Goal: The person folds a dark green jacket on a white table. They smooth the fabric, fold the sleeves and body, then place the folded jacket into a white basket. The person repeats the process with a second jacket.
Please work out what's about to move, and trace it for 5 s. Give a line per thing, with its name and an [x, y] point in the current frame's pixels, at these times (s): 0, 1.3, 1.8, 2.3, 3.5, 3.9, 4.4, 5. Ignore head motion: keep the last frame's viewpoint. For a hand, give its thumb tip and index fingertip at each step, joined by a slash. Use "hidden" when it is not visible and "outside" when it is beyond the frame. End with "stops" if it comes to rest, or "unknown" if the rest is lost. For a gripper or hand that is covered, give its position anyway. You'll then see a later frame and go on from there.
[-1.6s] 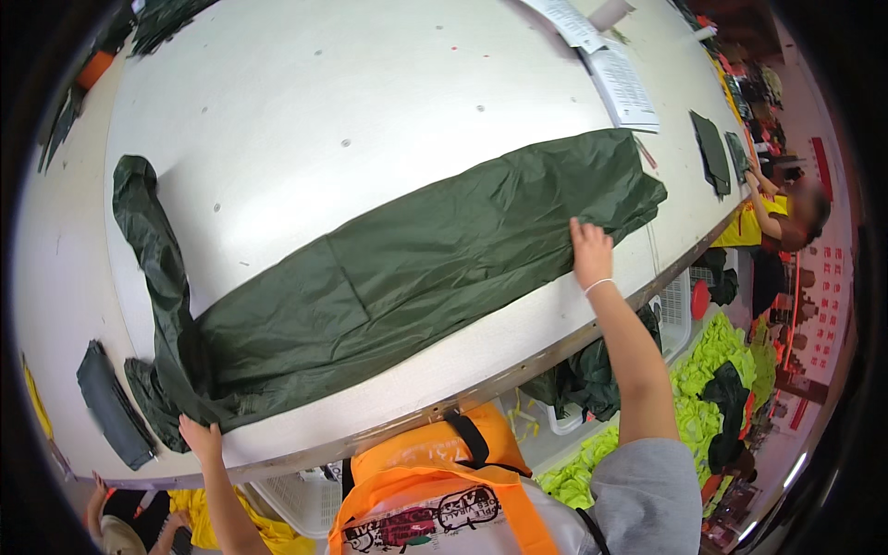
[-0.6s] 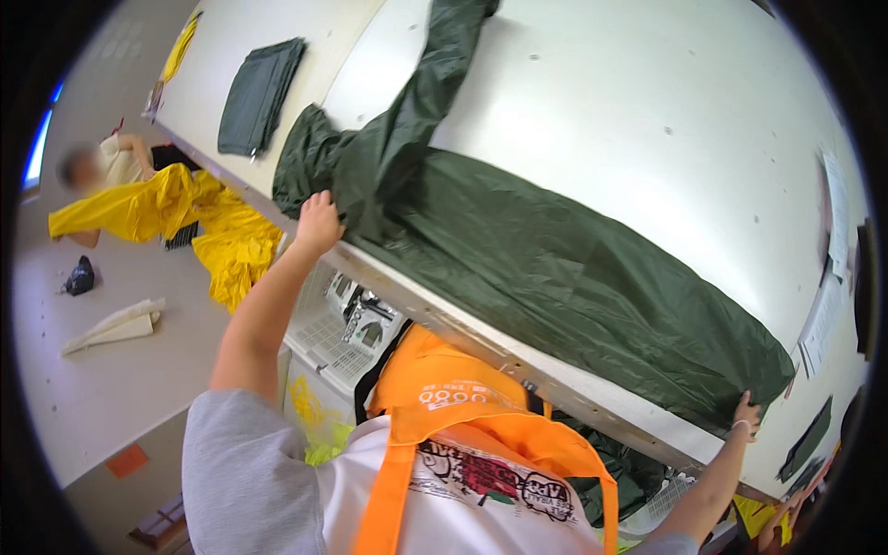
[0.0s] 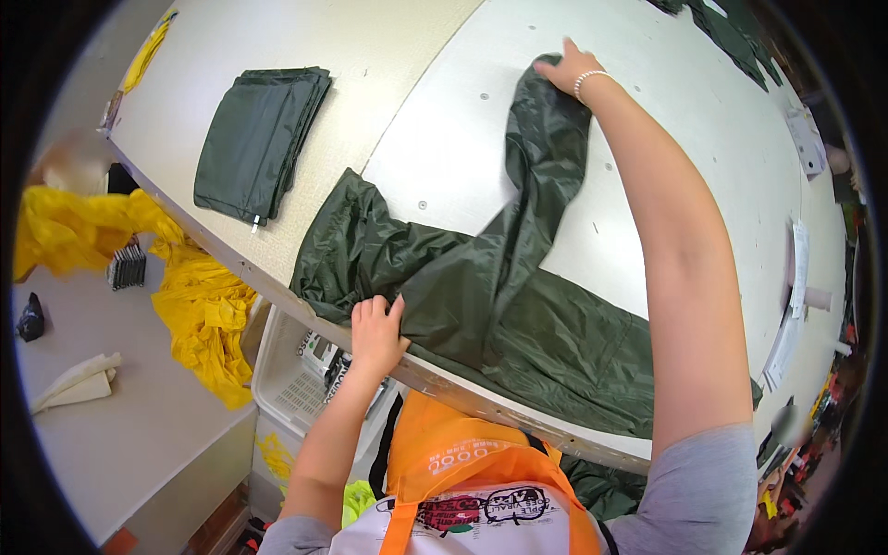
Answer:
dark green jacket: [506, 312] [511, 337] [556, 375] [577, 351] [588, 317] [571, 314] [466, 246] [498, 272]
left hand: [402, 338]/[402, 294] [385, 210]/[386, 175] [347, 201]/[359, 201] [439, 238]/[381, 193] [629, 366]/[640, 325] [634, 360]/[641, 319] [555, 320]/[585, 303] [587, 365]/[610, 350]

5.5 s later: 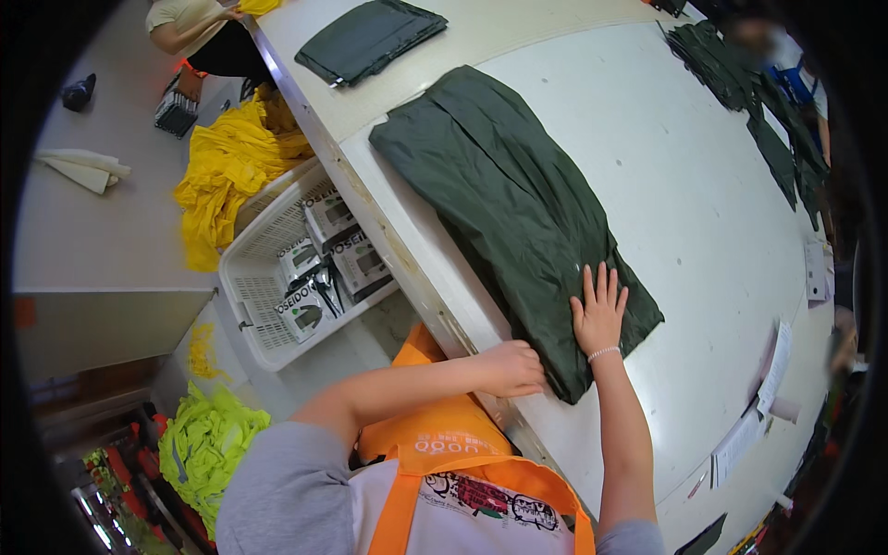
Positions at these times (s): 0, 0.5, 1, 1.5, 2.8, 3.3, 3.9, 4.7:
dark green jacket: [516, 222] [499, 191] [468, 148] [476, 154] [493, 161] [505, 141] [510, 178] [504, 183]
left hand: [531, 388]/[531, 375] [441, 97]/[425, 100] [413, 85]/[408, 97] [418, 160]/[411, 162] [435, 144]/[419, 119] [432, 141]/[434, 129] [416, 173]/[423, 148] [426, 173]/[433, 167]
right hand: [575, 298]/[589, 267] [483, 190]/[502, 186] [454, 111]/[453, 97] [504, 107]/[524, 87] [514, 102]/[527, 112] [546, 90]/[548, 82] [527, 112]/[529, 124] [470, 117]/[479, 104]

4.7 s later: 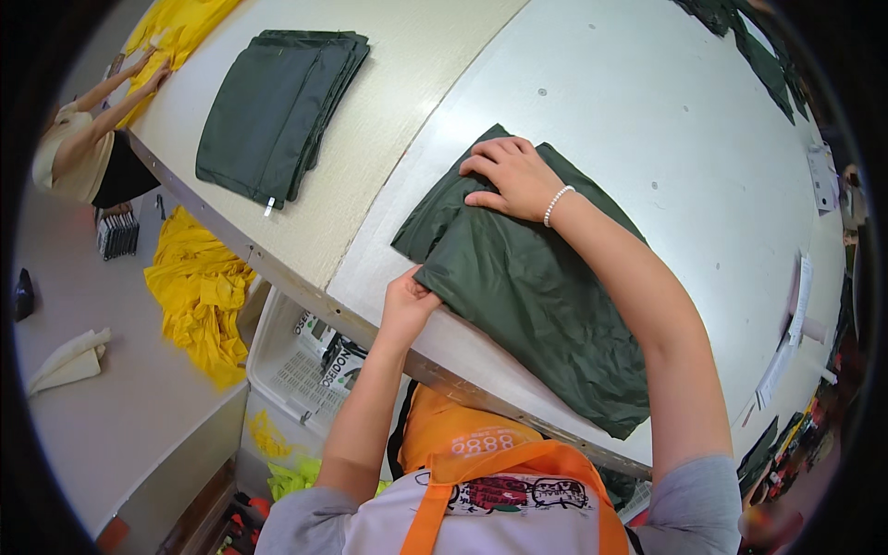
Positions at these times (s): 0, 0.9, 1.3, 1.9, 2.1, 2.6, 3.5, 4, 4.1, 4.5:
dark green jacket: [541, 277] [541, 274] [543, 274] [542, 281] [539, 283] [555, 305] [580, 318] [571, 304] [570, 309] [605, 360]
left hand: [443, 288]/[445, 272] [425, 256]/[444, 265] [418, 264]/[439, 273] [440, 284]/[424, 259] [506, 279]/[503, 224] [498, 270]/[494, 220] [555, 296]/[564, 248] [601, 337]/[604, 291] [593, 329]/[598, 289] [593, 357]/[613, 335]
right hand: [468, 199]/[467, 165] [543, 146]/[561, 154] [469, 200]/[488, 195] [522, 175]/[534, 181] [513, 172]/[527, 162] [488, 199]/[510, 153] [663, 370]/[686, 357] [651, 378]/[676, 360] [657, 384]/[683, 364] [656, 411]/[673, 371]

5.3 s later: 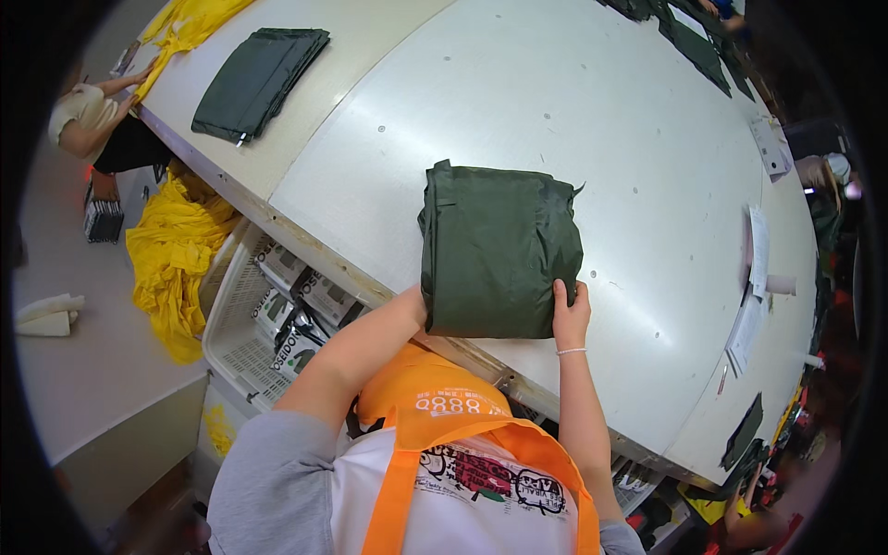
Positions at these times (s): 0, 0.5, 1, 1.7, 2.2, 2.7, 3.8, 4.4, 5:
dark green jacket: [497, 250] [489, 264] [494, 260] [570, 191] [520, 268] [517, 264] [460, 165] [421, 189] [583, 294]
dark green storage pouch: [257, 83] [257, 83] [257, 83] [257, 83] [257, 83] [257, 83] [257, 83] [251, 84] [447, 193]
left hand: [483, 244]/[511, 245] [378, 252]/[390, 252] [455, 189]/[434, 161] [485, 164]/[489, 138] [441, 299]/[454, 283] [480, 241]/[451, 198] [461, 244]/[457, 227] [283, 103]/[273, 86] [470, 274]/[474, 244]
right hand: [556, 280]/[566, 282] [551, 301]/[570, 293] [546, 199]/[565, 185] [644, 223]/[645, 203] [571, 341]/[568, 323] [550, 272]/[595, 260] [425, 220]/[461, 173] [420, 243]/[438, 203] [563, 318]/[591, 296]

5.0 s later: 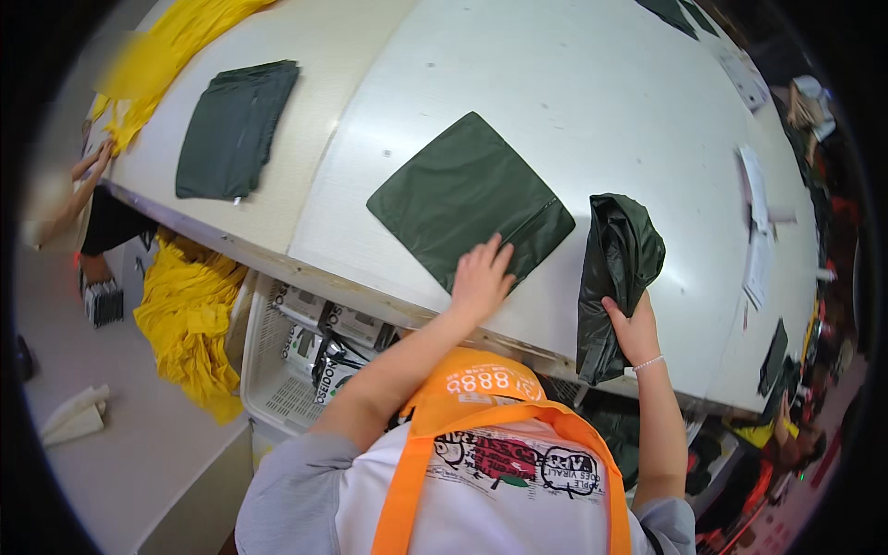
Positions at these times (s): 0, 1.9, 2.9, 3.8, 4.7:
dark green jacket: [617, 277] [552, 324] [552, 286] [499, 276] [528, 251]
dark green storage pouch: [469, 205] [476, 231] [586, 198] [521, 193] [536, 182]
left hand: [507, 278]/[505, 249] [556, 241]/[542, 236] [512, 282]/[513, 251] [495, 274]/[491, 259] [501, 288]/[495, 273]
right hand: [604, 303]/[624, 277] [523, 304]/[527, 269] [568, 227]/[583, 212] [494, 228]/[507, 202] [530, 294]/[526, 275]

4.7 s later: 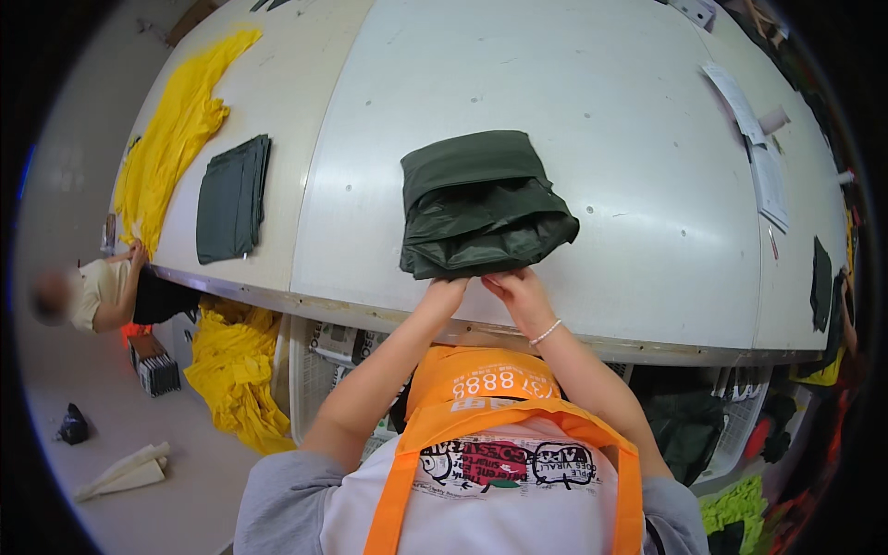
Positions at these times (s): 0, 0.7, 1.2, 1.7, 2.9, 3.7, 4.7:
dark green jacket: [488, 233] [513, 195] [544, 189] [561, 243] [600, 267] [575, 306] hidden
dark green storage pouch: [472, 166] [486, 157] [499, 163] [507, 190] [558, 222] [523, 273] [528, 278]
left hand: [471, 275]/[468, 264] [514, 239]/[544, 204] [523, 216]/[554, 179] [532, 264]/[544, 254] [575, 281]/[602, 262] [576, 275]/[596, 248] [584, 261]/[573, 239]
right hand: [498, 273]/[493, 257] [515, 253]/[507, 249] [534, 245]/[534, 238] [588, 263]/[589, 260] [581, 315]/[580, 312] [602, 269]/[611, 262] [600, 319]/[610, 318]

